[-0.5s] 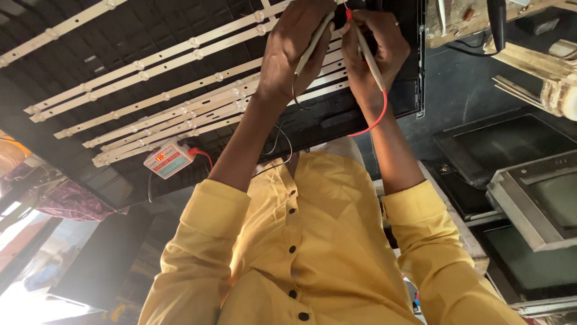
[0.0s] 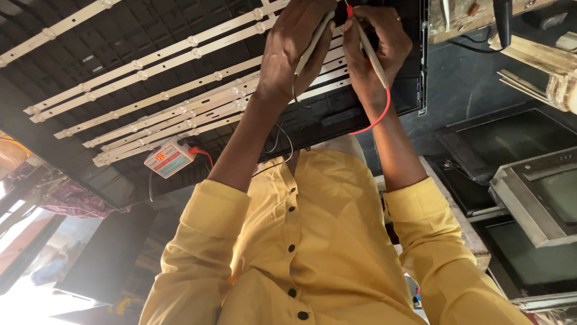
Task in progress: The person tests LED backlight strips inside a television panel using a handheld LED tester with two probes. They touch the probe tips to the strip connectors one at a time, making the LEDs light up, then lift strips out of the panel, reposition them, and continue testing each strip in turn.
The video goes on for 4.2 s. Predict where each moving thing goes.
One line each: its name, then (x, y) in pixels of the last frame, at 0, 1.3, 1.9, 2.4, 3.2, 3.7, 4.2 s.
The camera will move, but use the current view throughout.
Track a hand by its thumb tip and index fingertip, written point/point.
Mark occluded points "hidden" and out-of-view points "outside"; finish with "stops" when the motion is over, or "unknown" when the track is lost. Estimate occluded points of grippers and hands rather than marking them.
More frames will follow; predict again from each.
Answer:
white test probe with red tip and lead: (370, 51) (391, 34) (413, 10) (414, 6) (408, 9) (401, 14) (411, 6)
white test probe with black lead: (314, 42) (352, 38) (369, 15) (371, 15) (372, 16) (363, 21) (369, 16)
left hand: (328, 29)/(332, 1) (354, 28)/outside outside outside outside (364, 1)/outside outside
right hand: (349, 21)/(353, 10) (373, 9)/(375, 2) outside outside outside outside outside

